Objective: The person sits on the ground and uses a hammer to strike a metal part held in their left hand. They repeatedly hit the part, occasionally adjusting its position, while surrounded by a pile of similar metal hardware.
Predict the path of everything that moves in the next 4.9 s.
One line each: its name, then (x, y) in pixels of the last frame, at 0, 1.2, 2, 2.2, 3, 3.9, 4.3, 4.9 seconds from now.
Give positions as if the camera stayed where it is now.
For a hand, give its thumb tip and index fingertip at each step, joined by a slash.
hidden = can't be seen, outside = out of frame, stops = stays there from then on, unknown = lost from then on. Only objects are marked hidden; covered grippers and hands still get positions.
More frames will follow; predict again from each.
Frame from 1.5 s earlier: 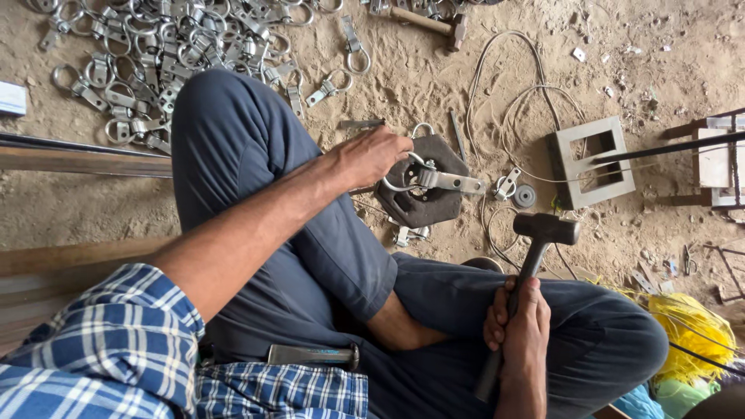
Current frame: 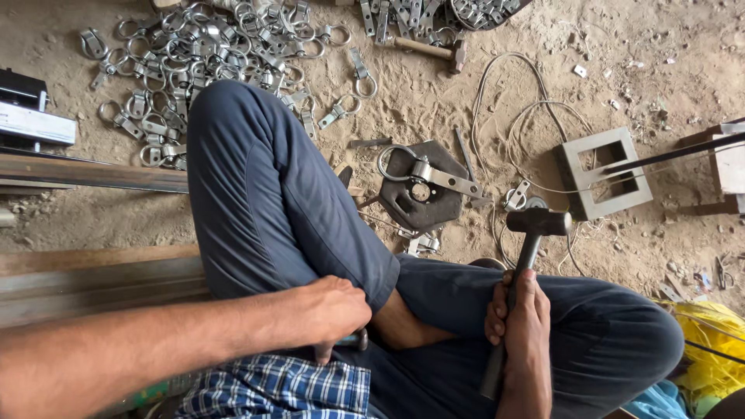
dark metal-handled sledge hammer: (520, 279) (560, 306) (550, 268) (528, 242) (532, 267) (539, 288) stops
steel punch with mushroomed head: (340, 341) (460, 240) (473, 215) (469, 203) (408, 168) (400, 150) (438, 128) (468, 166)
silver ring shackle with flat strap: (428, 173) (428, 173) (428, 173) (428, 173) (445, 186) (437, 186) (463, 196) (463, 196)
left hand: (321, 361)/(328, 335) (456, 248)/(474, 222) (474, 228)/(476, 202) (473, 212)/(470, 199) (388, 164)/(403, 162) (391, 164)/(393, 145) (443, 143)/(439, 141) (482, 180)/(477, 162)
right hand: (534, 268)/(503, 280) (529, 288)/(503, 294) (527, 278)/(501, 287) (529, 260)/(502, 268) (546, 262)/(516, 270) (552, 286)/(518, 293) stops

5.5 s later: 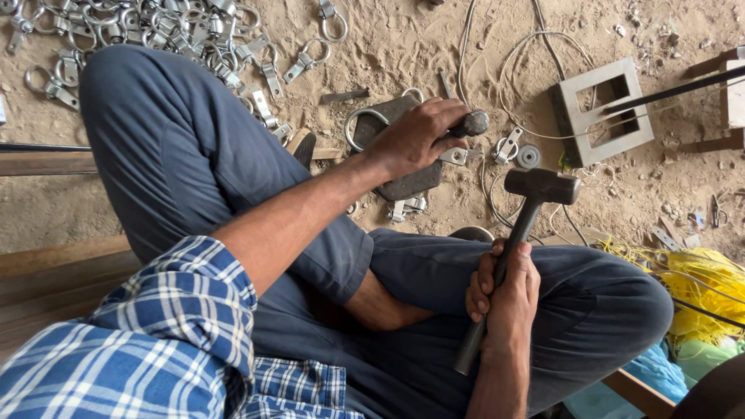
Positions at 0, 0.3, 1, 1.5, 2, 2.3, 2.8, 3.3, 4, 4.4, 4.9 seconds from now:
dark metal-handled sledge hammer: (514, 244) (510, 247) (499, 244) (498, 244) (490, 235) (645, 251) (505, 264) (494, 260) (483, 246) (550, 171) (497, 278)
steel punch with mushroomed head: (456, 130) (459, 137) (443, 129) (446, 117) (442, 140) (445, 139) (424, 111) (414, 125) (440, 135) (441, 138) (418, 111)
left hand: (466, 146)/(469, 115) (465, 152)/(476, 125) (455, 141)/(459, 116) (454, 135)/(450, 119) (451, 150)/(455, 126) (453, 147)/(460, 126) (438, 119)/(436, 107) (434, 141)/(433, 124) (446, 142)/(443, 131) (447, 147)/(449, 125) (430, 128)/(426, 121)
right hand: (531, 246)/(491, 251) (526, 246)/(486, 255) (511, 246)/(477, 257) (511, 243)/(476, 255) (499, 239)/(473, 259) (575, 244)/(529, 243) (516, 270)/(481, 281) (507, 264)/(473, 278) (489, 250)/(467, 273) (515, 214)/(498, 219) (506, 282)/(473, 291)

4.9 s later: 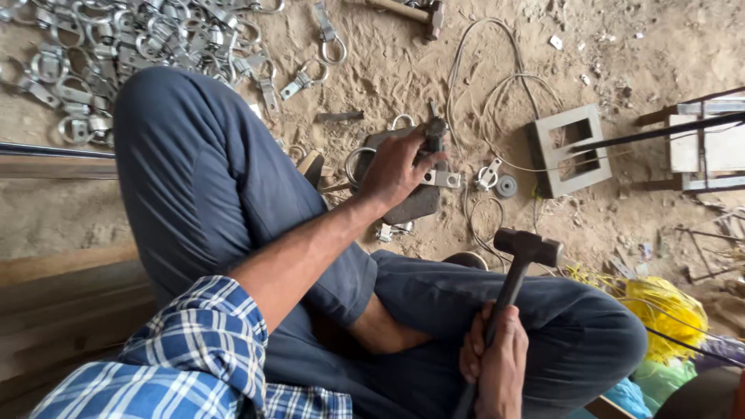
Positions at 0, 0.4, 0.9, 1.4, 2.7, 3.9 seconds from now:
dark metal-handled sledge hammer: (505, 300) (504, 292) (499, 286) (546, 264) (531, 268) (440, 254)
steel punch with mushroomed head: (432, 140) (431, 171) (439, 184) (443, 188) (446, 167) (400, 104)
left hand: (443, 157)/(438, 150) (445, 183)/(437, 171) (445, 194)/(455, 173) (449, 199)/(454, 173) (455, 179)/(449, 167) (419, 116)/(405, 119)
right hand: (515, 304)/(482, 312) (516, 296)/(481, 306) (505, 292)/(473, 305) (502, 280)/(493, 272) (539, 290)/(503, 295) (439, 281)/(450, 241)

